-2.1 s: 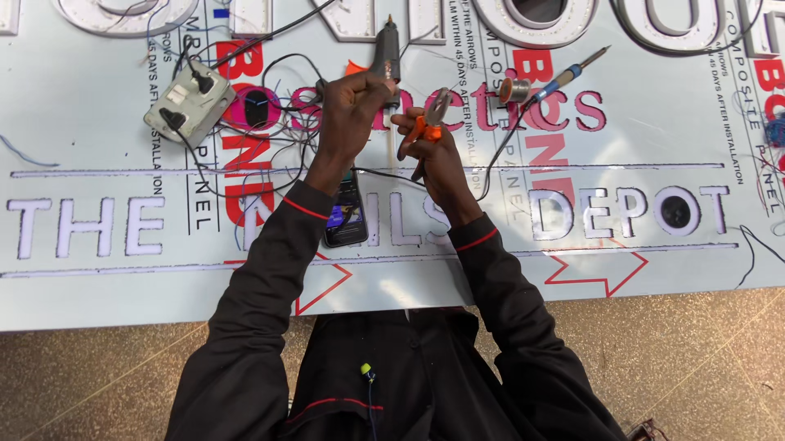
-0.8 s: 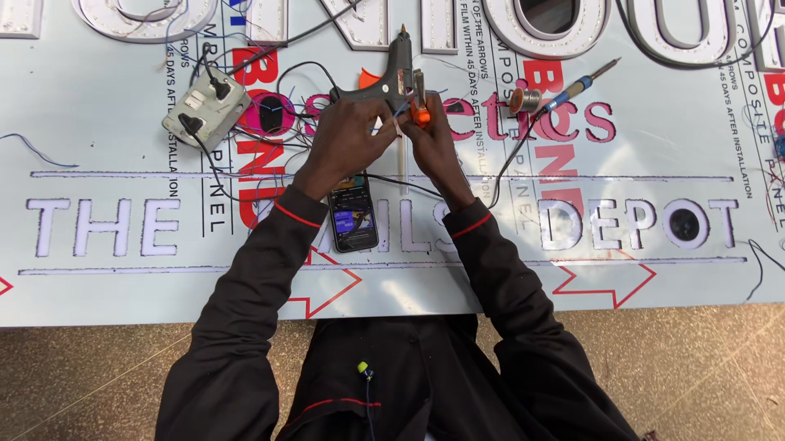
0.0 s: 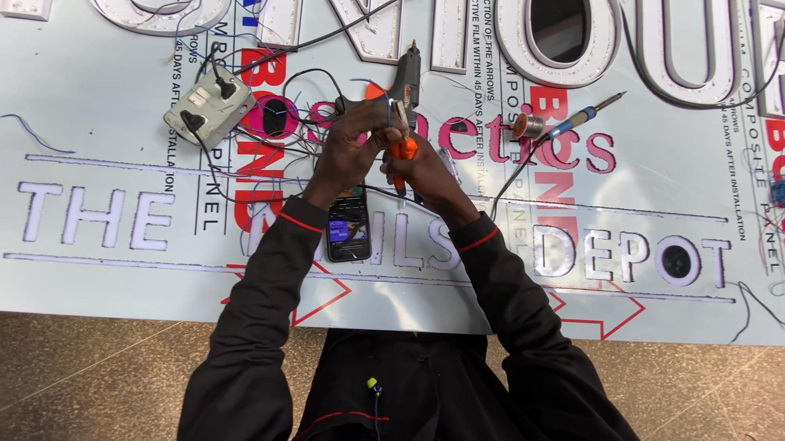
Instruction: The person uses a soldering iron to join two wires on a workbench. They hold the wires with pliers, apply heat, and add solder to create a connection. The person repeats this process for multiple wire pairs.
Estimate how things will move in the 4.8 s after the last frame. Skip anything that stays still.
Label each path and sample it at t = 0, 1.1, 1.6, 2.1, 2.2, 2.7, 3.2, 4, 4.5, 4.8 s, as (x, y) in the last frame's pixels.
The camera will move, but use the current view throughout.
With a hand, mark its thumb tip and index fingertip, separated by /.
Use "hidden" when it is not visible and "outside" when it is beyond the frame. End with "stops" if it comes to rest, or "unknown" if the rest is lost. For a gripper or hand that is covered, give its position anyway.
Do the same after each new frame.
orange-handled pliers: (402, 142) (448, 160) (443, 153) (425, 143) (422, 145) (427, 151) (390, 109) (409, 118) (388, 143) (369, 147)
short thin blue wire: (389, 108) (407, 76) hidden hidden hidden hidden hidden hidden hidden hidden
short thin blue wire: hidden hidden hidden (313, 121) (332, 118) (346, 108) (372, 113) (384, 113) (382, 109) (365, 99)
left hand: (400, 131)/(407, 133) (396, 69)/(412, 81) (446, 81)/(437, 66) (306, 117)/(311, 113) (324, 114)/(329, 110) (348, 106)/(349, 105) (374, 116)/(382, 108) (381, 112)/(376, 127) (369, 117)/(375, 89) (355, 93)/(381, 96)
right hand: (385, 168)/(383, 149) (435, 157)/(437, 145) (427, 177)/(429, 135) (422, 129)/(423, 120) (417, 133)/(418, 122) (412, 152)/(421, 133) (380, 108)/(384, 85) (402, 118)/(410, 105) (362, 159)/(369, 143) (345, 167)/(349, 149)

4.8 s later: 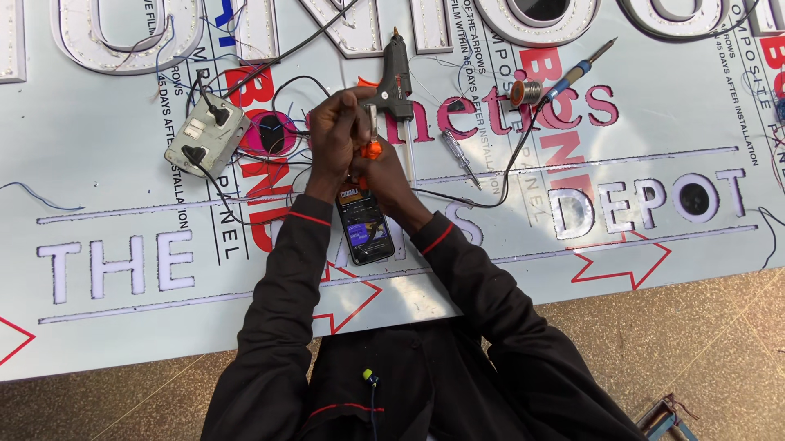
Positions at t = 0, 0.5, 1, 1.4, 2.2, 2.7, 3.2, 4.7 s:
orange-handled pliers: (370, 145) (405, 139) (404, 124) (400, 115) (406, 116) (376, 135) (392, 124) (421, 148)
short thin blue wire: (361, 98) (316, 84) (361, 106) (382, 104) (354, 100) (365, 104) (357, 84) hidden
left hand: (350, 94)/(375, 91) (310, 82)/(333, 91) (337, 86)/(362, 106) (361, 102)/(375, 128) (351, 107)/(351, 89) (360, 103)/(372, 106) (354, 75)/(368, 89) (305, 125)/(302, 140)
right hand: (351, 169)/(350, 150) (383, 139)/(399, 133) (384, 144)/(382, 104) (380, 141)/(373, 98) (381, 124)/(381, 113) (355, 145)/(357, 136) (372, 138)/(378, 116) (410, 152)/(404, 129)

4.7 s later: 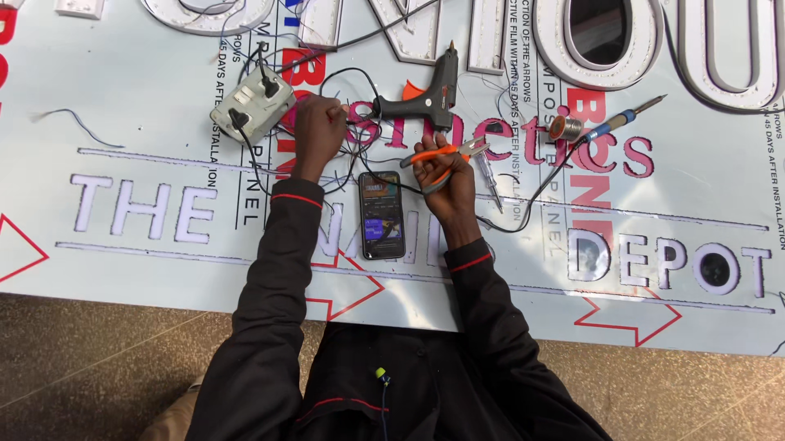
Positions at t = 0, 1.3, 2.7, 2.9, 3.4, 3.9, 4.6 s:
orange-handled pliers: (449, 157) (419, 120) (463, 141) (461, 141) (433, 120) (458, 131) (416, 151)
short thin blue wire: (347, 118) (391, 125) (372, 51) (380, 52) (417, 101) (430, 121) (390, 107)
left hand: (343, 110)/(337, 124) (390, 124)/(403, 121) (379, 54)/(383, 73) (384, 60)/(393, 67) (411, 96)/(419, 101) (427, 119)/(432, 126) (393, 116)/(407, 121)
right hand: (437, 158)/(437, 135) (420, 103)/(424, 94) (441, 136)/(455, 137) (443, 130)/(447, 126) (405, 137)/(409, 105) (427, 129)/(436, 122) (389, 167)/(399, 160)

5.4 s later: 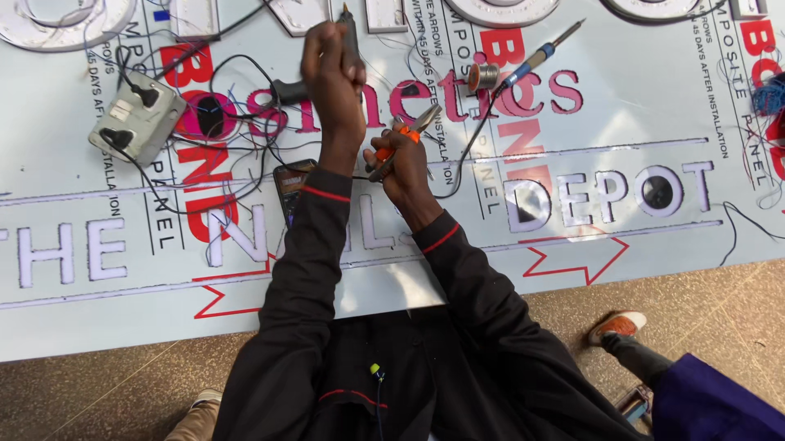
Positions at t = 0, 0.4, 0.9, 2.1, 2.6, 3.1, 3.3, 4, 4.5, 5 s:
orange-handled pliers: (405, 137) (415, 142) (397, 135) (334, 116) (364, 115) (366, 123) (346, 135) (379, 123) (379, 104) (368, 111)
short thin blue wire: (334, 25) (352, 48) hidden hidden hidden hidden hidden hidden hidden hidden
short thin blue wire: hidden hidden (323, 146) (310, 122) (329, 123) (332, 109) (319, 104) (280, 60) (352, 106) (343, 112)
left hand: (331, 31)/(348, 36) (344, 53)/(352, 33) (324, 141)/(321, 144) (308, 126)/(318, 121) (334, 119)/(331, 117) (331, 104)/(339, 104) (320, 107)/(324, 103) (288, 69)/(305, 78) (351, 102)/(360, 115) (340, 109)/(347, 124)
right hand: (381, 144)/(398, 133) (394, 139)/(394, 122) (377, 135)/(382, 115) (319, 100)/(322, 102) (353, 90)/(362, 100) (337, 125)/(341, 134) (319, 149)/(336, 152) (353, 128)/(360, 115) (361, 140)/(351, 109) (334, 118)/(340, 114)

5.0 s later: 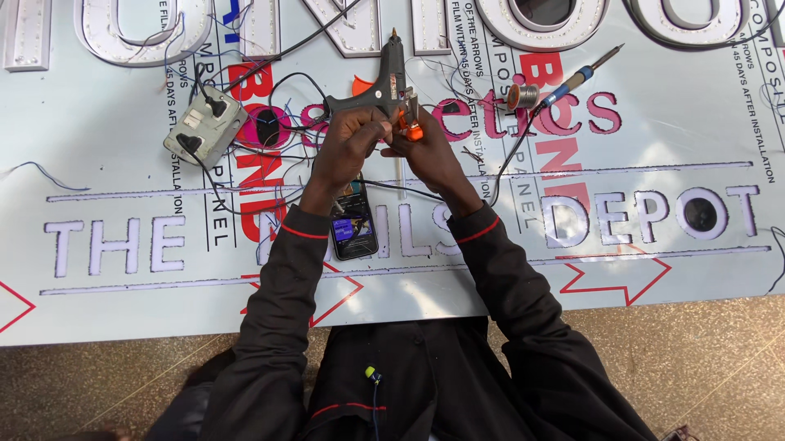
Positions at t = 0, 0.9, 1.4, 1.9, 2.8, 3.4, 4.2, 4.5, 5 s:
orange-handled pliers: (412, 125) (393, 139) (380, 134) (437, 159) (425, 146) (415, 140) (411, 144) (427, 149) (405, 156)
short thin blue wire: (390, 125) (336, 99) (333, 82) (400, 23) hidden hidden hidden hidden hidden
short thin blue wire: hidden hidden hidden hidden (348, 133) (374, 133) (386, 150) (402, 152) (380, 132)
left hand: (388, 122)/(394, 136) (351, 110)/(372, 120) (343, 92)/(354, 105) (409, 37)/(431, 40) (350, 143)/(355, 141) (375, 128)/(377, 127) (390, 145)/(399, 141) (408, 148)/(408, 144) (385, 136)/(388, 134)
right hand: (381, 130)/(386, 127) (378, 161)/(379, 144) (361, 145)/(369, 143) (409, 171)/(428, 166) (407, 148)/(411, 126) (401, 140)/(396, 124) (390, 125)/(411, 122) (421, 125)/(431, 127) (378, 152)/(384, 159)

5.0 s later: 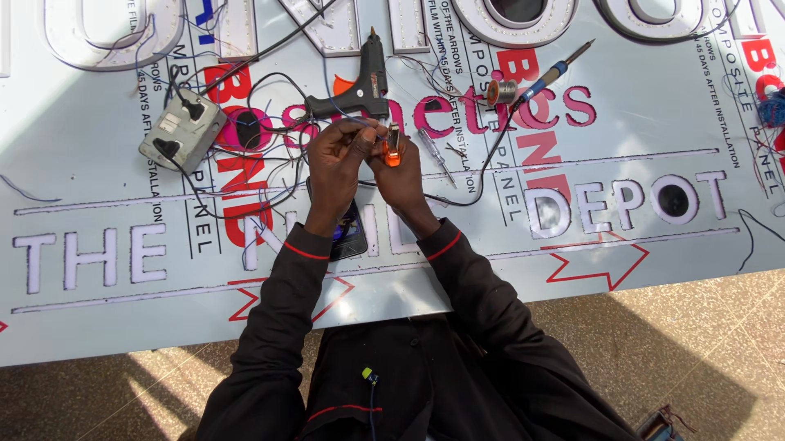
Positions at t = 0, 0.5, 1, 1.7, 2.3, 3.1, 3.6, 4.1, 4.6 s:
orange-handled pliers: (391, 149) (370, 171) (387, 142) (369, 143) (394, 143) (394, 129) (408, 119) (396, 125) (401, 135)
short thin blue wire: (365, 126) (260, 97) (273, 87) (305, 75) (311, 79) (343, 86) (385, 131) (331, 116) (371, 139)
left hand: (371, 130)/(373, 127) (268, 106)/(283, 106) (297, 116)/(308, 112) (318, 111)/(331, 120) (323, 118)/(337, 118) (336, 108)/(349, 108) (387, 132)/(392, 128) (332, 115)/(330, 107) (385, 134)/(391, 127)
right hand: (363, 147)/(370, 154) (348, 158)/(354, 161) (369, 152)/(368, 132) (345, 129)/(364, 125) (372, 145)/(380, 146) (373, 140)/(374, 117) (390, 128)/(387, 105) (371, 132)/(378, 129) (376, 166)/(371, 149)

